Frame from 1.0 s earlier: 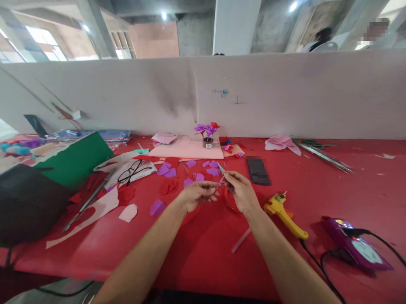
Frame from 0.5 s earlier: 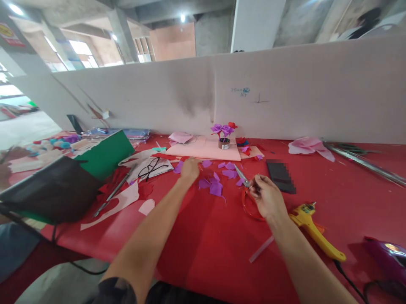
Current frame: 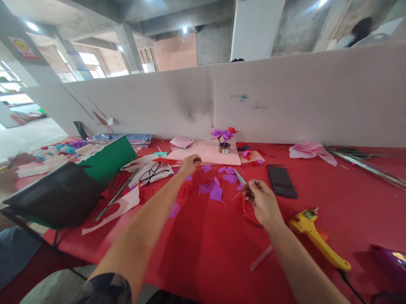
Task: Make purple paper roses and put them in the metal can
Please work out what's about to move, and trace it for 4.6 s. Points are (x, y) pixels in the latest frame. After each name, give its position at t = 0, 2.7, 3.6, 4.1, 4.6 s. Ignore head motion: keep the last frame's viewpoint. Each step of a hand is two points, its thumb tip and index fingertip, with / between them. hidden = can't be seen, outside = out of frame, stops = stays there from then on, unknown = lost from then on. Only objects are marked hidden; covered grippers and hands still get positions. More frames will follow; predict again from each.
thin wooden stick: (204, 164) hidden hidden (242, 180) (239, 183)
left hand: (198, 163)/(201, 165) (130, 189)/(128, 191) unknown

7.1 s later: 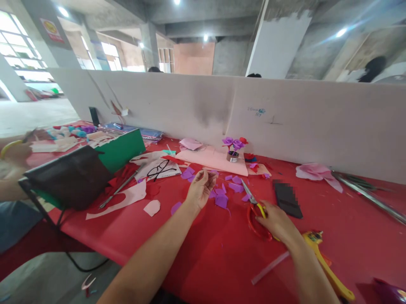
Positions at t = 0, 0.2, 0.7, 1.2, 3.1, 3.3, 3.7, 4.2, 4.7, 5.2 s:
scissors with red and yellow handles: (258, 209) (258, 205) (244, 204) (237, 208) hidden (252, 202) (257, 206) (255, 211) stops
thin wooden stick: (207, 176) (204, 174) (194, 176) (219, 176) (218, 182) (221, 186) (223, 183) (235, 190) (244, 197) (243, 206)
left hand: (208, 172)/(207, 174) (204, 171)/(203, 172) (197, 169)/(192, 170) (222, 179)/(218, 180) (221, 180)/(216, 182) (220, 181)/(216, 182) (226, 193)/(227, 189) (234, 208)/(236, 205) (238, 219)/(239, 218) (234, 220)/(240, 221)
right hand: (258, 216)/(257, 203) (259, 209)/(259, 199) (240, 206)/(235, 204) (235, 205)/(228, 208) unknown

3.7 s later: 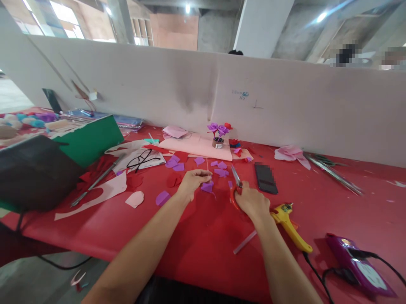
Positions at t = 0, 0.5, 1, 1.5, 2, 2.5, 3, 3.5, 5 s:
thin wooden stick: (207, 169) (219, 174) (227, 181) (226, 189) (224, 190) (210, 190) (188, 180) (171, 172) (188, 168)
left hand: (211, 178)/(212, 175) (218, 192)/(220, 188) (222, 201)/(223, 200) (218, 203)/(224, 202) (224, 197)/(226, 199) (204, 188)/(211, 191) (171, 182)/(171, 179) (169, 179)/(170, 174) (185, 175)/(188, 170)
right hand: (236, 188)/(243, 186) (230, 183)/(230, 180) (225, 183)/(226, 186) (226, 183)/(227, 186) (226, 183)/(227, 184) (231, 179)/(234, 181) (228, 181)/(230, 182) (235, 178)/(235, 180) (222, 178)/(221, 178)

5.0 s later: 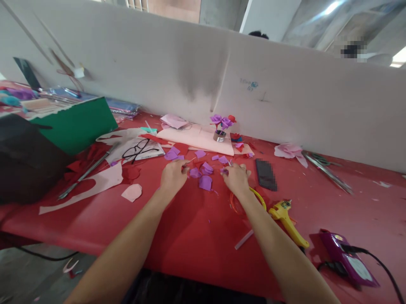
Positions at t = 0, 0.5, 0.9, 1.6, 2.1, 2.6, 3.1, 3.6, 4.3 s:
yellow hot glue gun: (286, 220) (286, 220) (286, 220) (286, 220) (286, 220) (286, 220) (282, 213) (295, 213) (243, 209)
thin wooden stick: (189, 161) (212, 168) (220, 175) (220, 179) (221, 179) (219, 178) (217, 192) (212, 192) (213, 193)
purple paper petal: (225, 171) (228, 172) (223, 184) (228, 174) (230, 173) (227, 175) (225, 196) (217, 200) (216, 202)
left hand: (186, 168)/(189, 163) (219, 177)/(217, 173) (222, 187)/(220, 189) (228, 183)/(224, 174) (227, 184)/(225, 175) (223, 184)/(224, 176) (216, 197)/(223, 196) (209, 200)/(214, 198) (211, 197)/(213, 199)
right hand: (224, 173)/(223, 173) (231, 171)/(231, 173) (228, 181)/(225, 180) (229, 178)/(230, 177) (228, 179)/(231, 178) (229, 185)/(230, 179) (285, 227)/(288, 215) (279, 217)/(279, 218) (234, 215)/(241, 227)

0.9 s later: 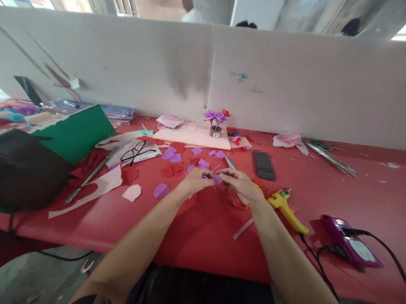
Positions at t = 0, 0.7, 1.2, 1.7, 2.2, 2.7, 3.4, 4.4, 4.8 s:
yellow hot glue gun: (285, 209) (285, 209) (285, 209) (285, 209) (281, 203) (290, 200) (238, 201) (236, 208) (238, 202)
thin wooden stick: (214, 170) (214, 174) (215, 173) (213, 173) (214, 187) (209, 187) (211, 188) stops
purple paper petal: (218, 178) (222, 168) (224, 167) (221, 170) (221, 190) (214, 194) stops
left hand: (217, 182)/(216, 183) (221, 177)/(219, 168) (221, 178)/(219, 169) (217, 178)/(218, 170) (213, 192)/(220, 190) (207, 195)/(211, 193) stops
right hand: (221, 175)/(219, 175) (222, 172)/(225, 171) (222, 172)/(225, 171) (223, 178)/(225, 173) (285, 216)/(287, 204) (275, 205)/(276, 207) (231, 207)/(238, 219) (230, 215)/(228, 215) (232, 208)/(242, 222)

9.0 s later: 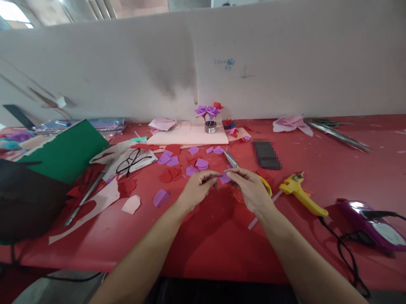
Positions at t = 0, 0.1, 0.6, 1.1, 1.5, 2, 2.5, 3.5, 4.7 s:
thin wooden stick: (219, 176) (219, 175) (216, 179) (217, 180) (217, 182) stops
purple paper petal: (225, 177) (225, 178) (222, 182) (223, 182) (222, 185) (222, 187) (222, 187) (221, 187) (221, 183)
left hand: (219, 178)/(223, 176) (219, 177)/(222, 176) (221, 178)/(216, 187) (219, 182)/(218, 187) (216, 185)/(218, 189) (217, 186)/(217, 191) (217, 187)/(217, 191) (217, 188)/(217, 190) (218, 189)/(216, 185)
right hand: (227, 173)/(226, 171) (227, 173)/(226, 173) (222, 177)/(221, 176) (223, 177)/(222, 176) (222, 182)/(221, 180) (223, 185)/(221, 185) (222, 185)/(220, 183) (222, 184)/(220, 182) (222, 183)/(222, 175)

